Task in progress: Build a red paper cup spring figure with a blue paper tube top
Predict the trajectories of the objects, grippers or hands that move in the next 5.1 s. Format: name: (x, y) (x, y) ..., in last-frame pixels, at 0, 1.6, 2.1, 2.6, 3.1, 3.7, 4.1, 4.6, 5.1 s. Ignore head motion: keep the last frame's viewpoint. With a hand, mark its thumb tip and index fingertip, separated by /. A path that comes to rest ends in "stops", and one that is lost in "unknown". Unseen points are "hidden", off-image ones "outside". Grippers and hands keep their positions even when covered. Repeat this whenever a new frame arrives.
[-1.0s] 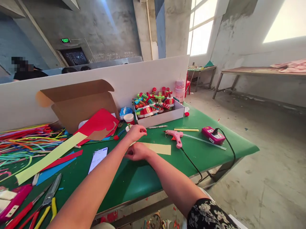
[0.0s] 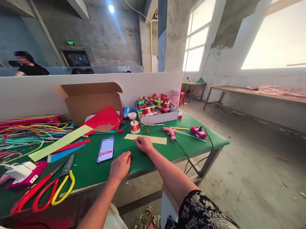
wide pale yellow paper sheet: (61, 142) (61, 142) (61, 142) (61, 142) (63, 141) (58, 142) (93, 150) (146, 161) (142, 155)
left hand: (129, 156)/(131, 157) (141, 134)/(144, 133) (111, 122)/(116, 119) (66, 136)/(66, 136) (82, 134)/(80, 133) (71, 135)/(70, 139) unknown
right hand: (135, 140)/(137, 144) (133, 135)/(125, 132) (122, 145)/(117, 141) (120, 147)/(117, 149) (121, 148)/(118, 150) (121, 148)/(119, 150) (131, 129)/(127, 133) (138, 140)/(141, 144) (143, 144)/(144, 146)

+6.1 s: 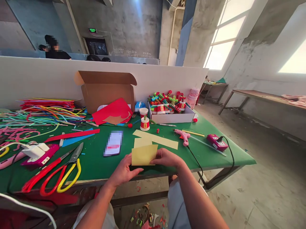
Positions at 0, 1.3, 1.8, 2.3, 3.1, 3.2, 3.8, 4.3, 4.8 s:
wide pale yellow paper sheet: (144, 153) (57, 108) (61, 116) (63, 122) stops
blue paper sheet: (76, 139) (76, 139) (76, 139) (76, 139) (82, 132) (80, 133) (136, 135) (145, 143) (140, 140)
narrow red paper strip: (73, 135) (73, 135) (73, 135) (73, 135) (86, 128) (87, 127) (81, 131) stops
left hand: (142, 167)/(145, 160) (44, 115)/(43, 110) unknown
right hand: (149, 164)/(148, 164) (137, 143)/(138, 145) (129, 149)/(127, 152) (128, 147)/(126, 150) (128, 150)/(125, 153) (128, 150)/(125, 153) (145, 127)/(133, 135) (149, 139)/(147, 137) (147, 140)/(143, 136)

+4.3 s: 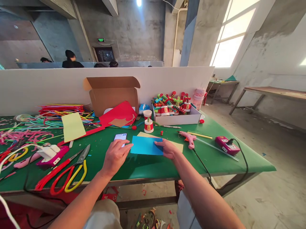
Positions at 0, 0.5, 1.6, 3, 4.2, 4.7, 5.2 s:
blue paper sheet: (146, 146) (141, 142) (149, 167) (154, 149) (147, 159) (140, 157) (150, 153)
left hand: (129, 147)/(134, 144) (130, 150)/(134, 147) (146, 176)/(151, 168) (152, 152)/(154, 151) (142, 143)/(142, 146) (140, 143)/(140, 145) (147, 153)/(151, 152)
right hand: (152, 141)/(150, 139) (150, 143)/(145, 138) (150, 160)/(150, 155) (157, 147)/(154, 143) (164, 147)/(158, 140) (147, 162)/(145, 162) (156, 148)/(161, 150)

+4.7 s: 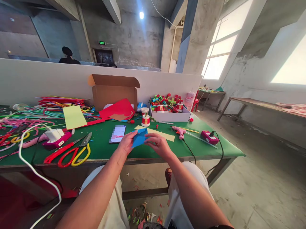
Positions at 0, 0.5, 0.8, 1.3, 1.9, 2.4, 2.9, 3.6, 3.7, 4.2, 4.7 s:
blue paper sheet: (140, 137) (148, 135) (150, 136) (149, 133) (136, 112) (144, 104) (147, 110) (145, 108) (146, 111) (149, 134) (145, 137)
left hand: (139, 129)/(139, 131) (146, 137)/(148, 137) (144, 140)/(149, 141) (144, 134)/(143, 136) (136, 113)/(131, 114) (142, 103)/(139, 104) (146, 107)/(142, 109) (144, 107)/(140, 110) (144, 110)/(140, 112) (142, 136)/(142, 137) (140, 138)/(137, 140)
right hand: (146, 143)/(144, 143) (154, 131)/(157, 134) (153, 132)/(159, 136) (154, 130)/(157, 134) (150, 128)/(152, 125) (142, 136)/(141, 134) (140, 137)/(138, 136) (145, 132)/(144, 131) (152, 126)/(152, 126) (160, 128)/(157, 133) (150, 132)/(148, 134)

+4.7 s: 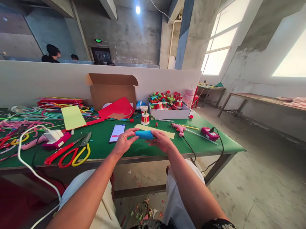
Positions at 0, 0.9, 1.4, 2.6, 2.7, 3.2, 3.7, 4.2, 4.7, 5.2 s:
blue paper sheet: (144, 135) (144, 133) (143, 134) (146, 135) (159, 146) (154, 151) stops
scissors with red and yellow handles: (79, 149) (79, 149) (79, 149) (79, 149) (79, 149) (81, 147) (102, 155) (128, 165) (130, 162) (131, 162)
left hand: (139, 136)/(137, 138) (141, 133)/(138, 135) (139, 132)/(136, 136) (132, 129)/(134, 135) (109, 135)/(108, 137) (82, 152)/(79, 145) unknown
right hand: (149, 130)/(147, 132) (147, 133)/(148, 136) (146, 136)/(148, 138) (150, 132)/(151, 135) (157, 134)/(155, 135) (150, 141)/(154, 144) (153, 139)/(161, 145) (153, 140)/(158, 147) (154, 140)/(160, 146) (154, 140)/(161, 146)

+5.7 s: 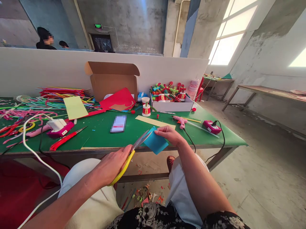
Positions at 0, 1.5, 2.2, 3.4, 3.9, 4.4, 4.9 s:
blue paper sheet: (155, 141) (155, 142) (155, 142) (155, 143) (155, 142) (159, 135) (158, 126)
scissors with red and yellow handles: (131, 151) (134, 152) (135, 150) (137, 150) (138, 147) (94, 136) (93, 133)
left hand: (128, 158)/(131, 155) (128, 158)/(132, 155) (128, 157)/(133, 152) (129, 158)/(134, 153) (131, 154)/(134, 149) (95, 135)/(91, 136) (95, 133)/(93, 134)
right hand: (154, 132)/(162, 137) (154, 132)/(160, 138) (154, 132)/(159, 138) (153, 133)/(158, 139) (153, 133)/(160, 139) (159, 124)/(161, 128) (163, 119)/(161, 118)

